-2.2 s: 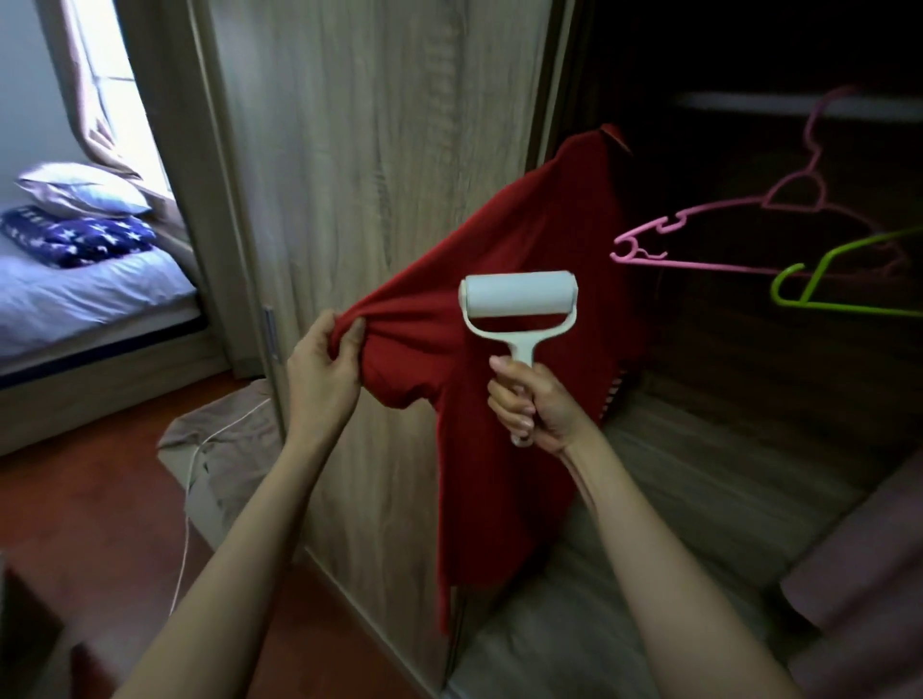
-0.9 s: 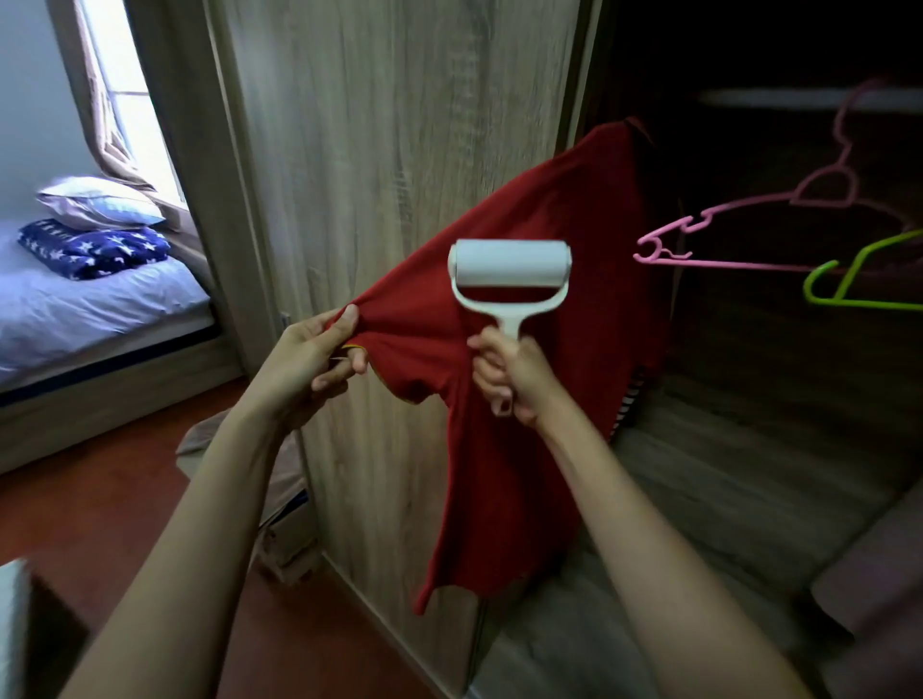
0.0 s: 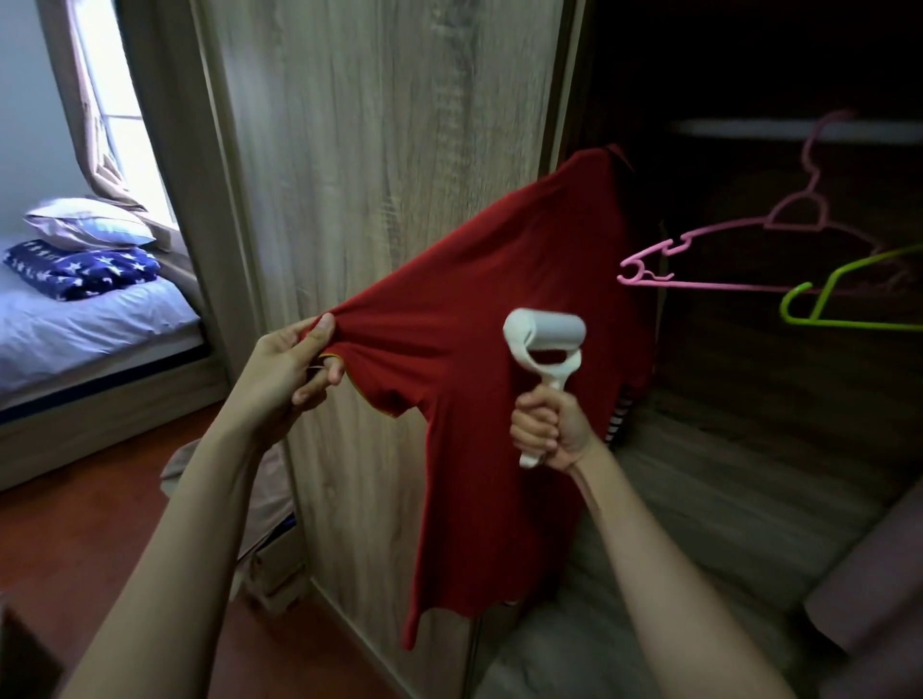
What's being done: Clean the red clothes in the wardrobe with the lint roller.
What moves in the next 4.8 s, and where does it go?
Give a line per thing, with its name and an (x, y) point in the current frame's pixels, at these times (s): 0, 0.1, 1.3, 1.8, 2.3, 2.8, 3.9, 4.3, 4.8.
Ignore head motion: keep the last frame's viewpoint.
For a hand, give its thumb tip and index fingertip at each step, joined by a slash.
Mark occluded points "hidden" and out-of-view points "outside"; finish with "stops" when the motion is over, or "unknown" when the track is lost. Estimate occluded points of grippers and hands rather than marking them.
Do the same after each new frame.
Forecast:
white lint roller: (547, 357) (555, 333) (560, 405) (537, 407) (488, 410) (485, 386) (589, 265) (585, 316) (571, 390)
red polo shirt: (502, 375) (505, 374) (511, 362) (519, 354) (513, 355) (515, 332) (505, 371) (512, 368) (511, 363)
right hand: (516, 405)/(556, 418) (526, 381)/(566, 392) (535, 441)/(558, 451) (505, 450)/(526, 469) (470, 454)/(485, 479) (467, 428)/(481, 456) (551, 310)/(587, 330) (550, 353)/(581, 367) (545, 425)/(569, 437)

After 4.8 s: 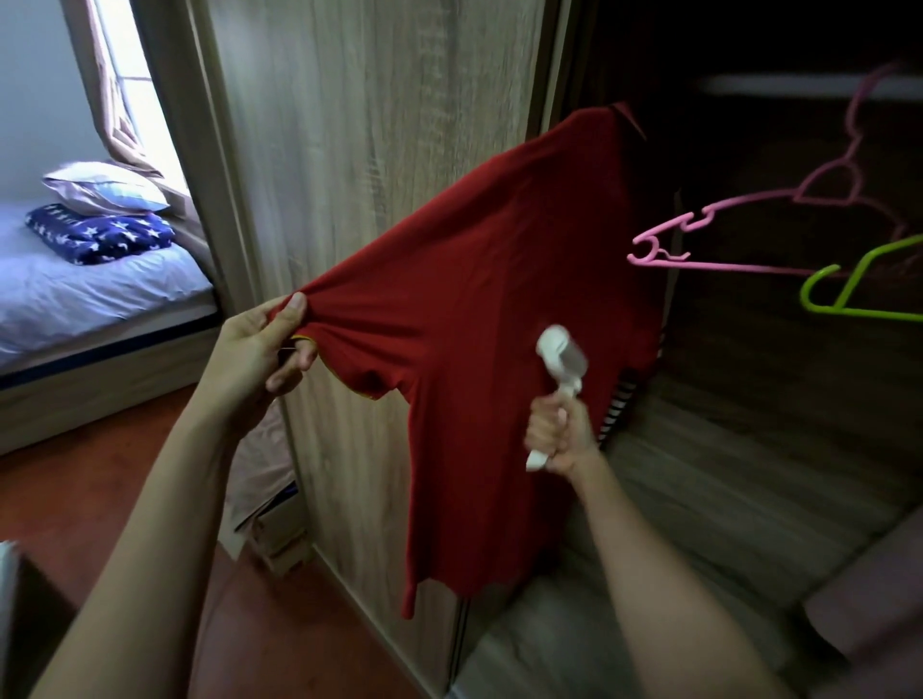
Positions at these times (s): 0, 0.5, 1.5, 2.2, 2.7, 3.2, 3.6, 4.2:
white lint roller: (562, 375) (560, 404) (480, 425) (496, 270) (559, 212) (630, 153) (623, 196) (556, 357)
red polo shirt: (493, 343) (498, 338) (497, 341) (464, 368) (477, 364) (490, 353) (489, 352) (497, 345)
right hand: (532, 410)/(558, 424) (531, 431)/(554, 445) (465, 475)/(482, 492) (459, 333)/(488, 349) (518, 260)/(559, 280) (586, 192)/(621, 214) (590, 225)/(620, 247) (524, 397)/(548, 403)

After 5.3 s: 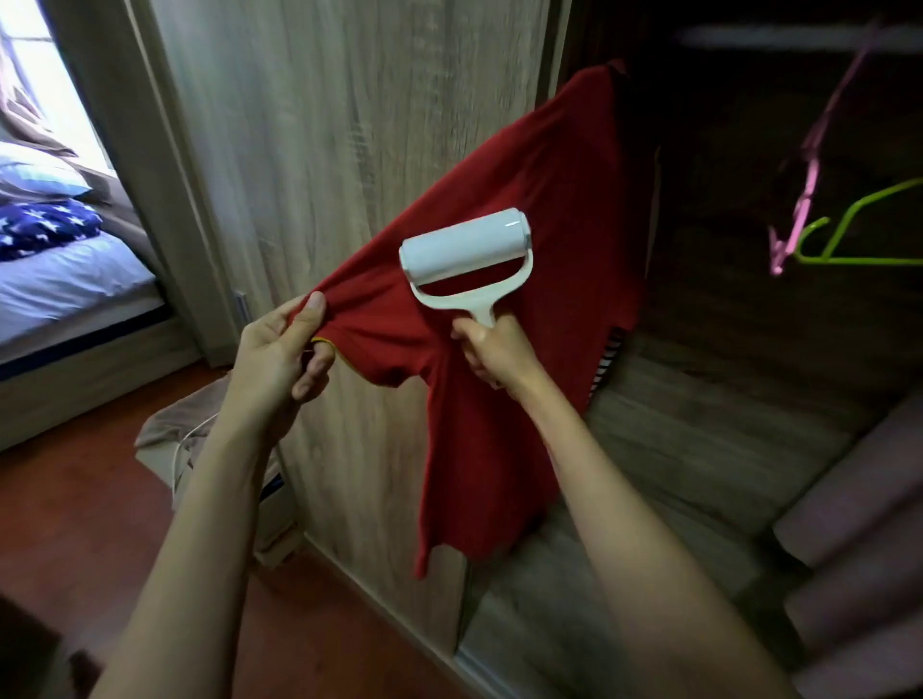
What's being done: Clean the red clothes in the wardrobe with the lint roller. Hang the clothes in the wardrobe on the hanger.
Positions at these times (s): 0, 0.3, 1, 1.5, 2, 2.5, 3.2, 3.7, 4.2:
white lint roller: (469, 271) (501, 410) (671, 559) outside hidden hidden hidden hidden hidden
red polo shirt: (531, 310) (512, 316) (593, 147) stops
left hand: (322, 292)/(348, 297) (333, 315)/(357, 324) (495, 488)/(508, 479) outside unknown
right hand: (455, 329)/(471, 347) (485, 451)/(499, 471) (625, 577)/(648, 612) outside unknown

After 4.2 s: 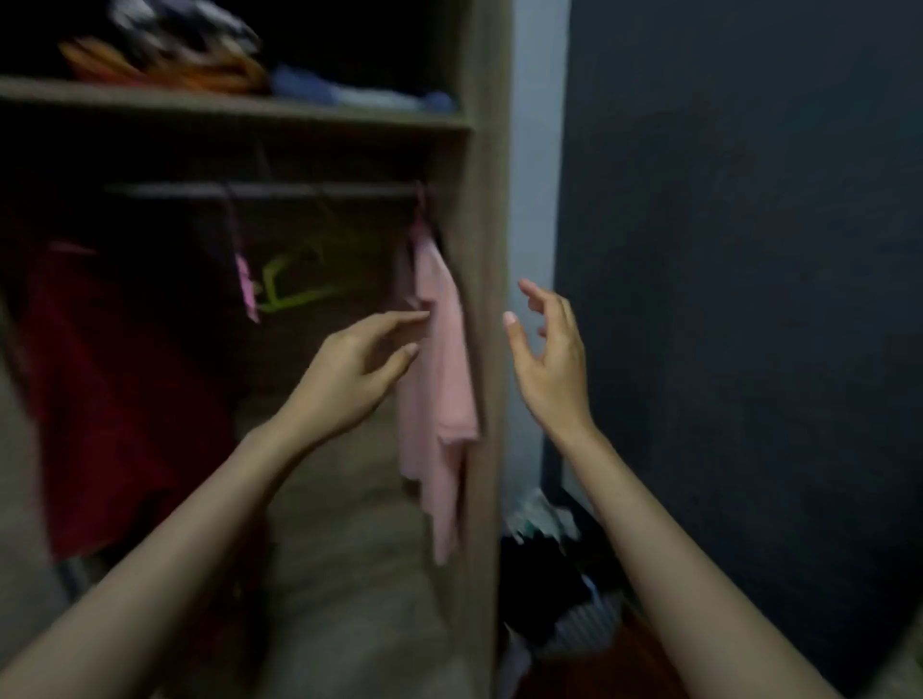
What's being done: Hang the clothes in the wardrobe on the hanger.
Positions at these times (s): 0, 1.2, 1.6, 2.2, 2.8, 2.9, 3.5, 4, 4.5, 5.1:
black and white patterned garment: (185, 29) (196, 41) (187, 10) (203, 77) (259, 49) (292, 39) (381, 92) (373, 83) stops
left hand: (414, 352)/(426, 319) outside/(145, 1) outside (199, 53)/outside (263, 65)/outside (295, 51)/outside (360, 59)/(353, 40) (359, 85)/(355, 34) (124, 37)/outside (158, 73)/(144, 56)
right hand: (511, 317)/(520, 286) (235, 6)/(239, 27) outside (225, 38)/(237, 37) (294, 47)/outside (327, 42)/outside (403, 80)/(417, 64) (395, 83)/(411, 58) (249, 47)/(257, 20) (228, 60)/(260, 72)

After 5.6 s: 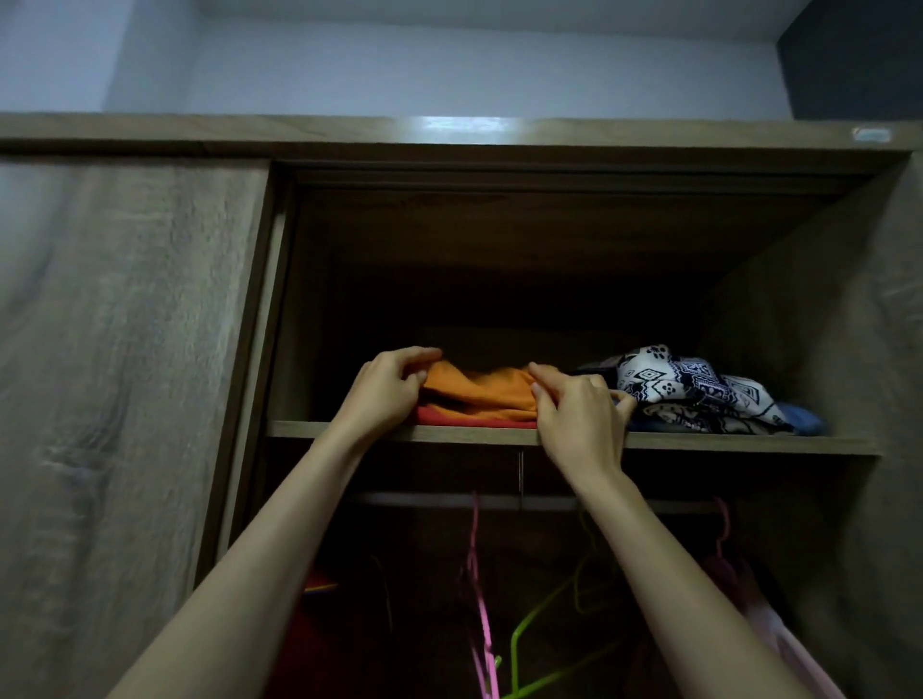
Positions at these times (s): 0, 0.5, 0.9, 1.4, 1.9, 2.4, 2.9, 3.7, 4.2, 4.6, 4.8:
orange shirt: (480, 389) (491, 386) (489, 398) (478, 364) (471, 377) (477, 396) (479, 348) (506, 513) outside outside outside
folded red garment: (476, 418) (468, 450) (453, 458) (471, 463) stops
left hand: (424, 364)/(438, 339) (448, 362)/(444, 323) (478, 462)/(457, 363) (497, 409)/(447, 333) (390, 376)/(348, 328) (395, 323)/(435, 345) (432, 341)/(446, 291) (453, 536)/(447, 417) outside outside outside
right hand: (540, 379)/(539, 354) (551, 385)/(556, 348) (530, 367)/(547, 347) (518, 319)/(511, 296) (540, 335)/(539, 313) (538, 351)/(538, 328) (525, 329)/(525, 294) (668, 598)/(681, 490) outside outside outside

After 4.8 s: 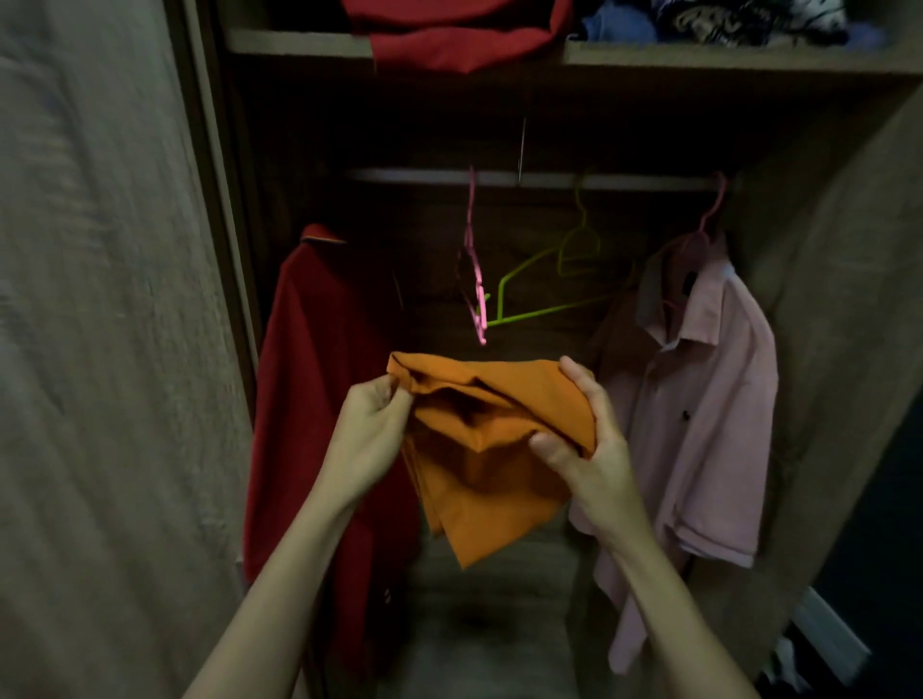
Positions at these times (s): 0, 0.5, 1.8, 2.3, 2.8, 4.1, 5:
orange shirt: (490, 447) (510, 460) (518, 465) (497, 455) (479, 446) (472, 495) (508, 485)
left hand: (418, 374)/(418, 412) (452, 362)/(473, 388) (474, 314)/(475, 330) unknown
right hand: (540, 445)/(554, 361) (594, 369)/(578, 404) (594, 366)/(570, 374) unknown

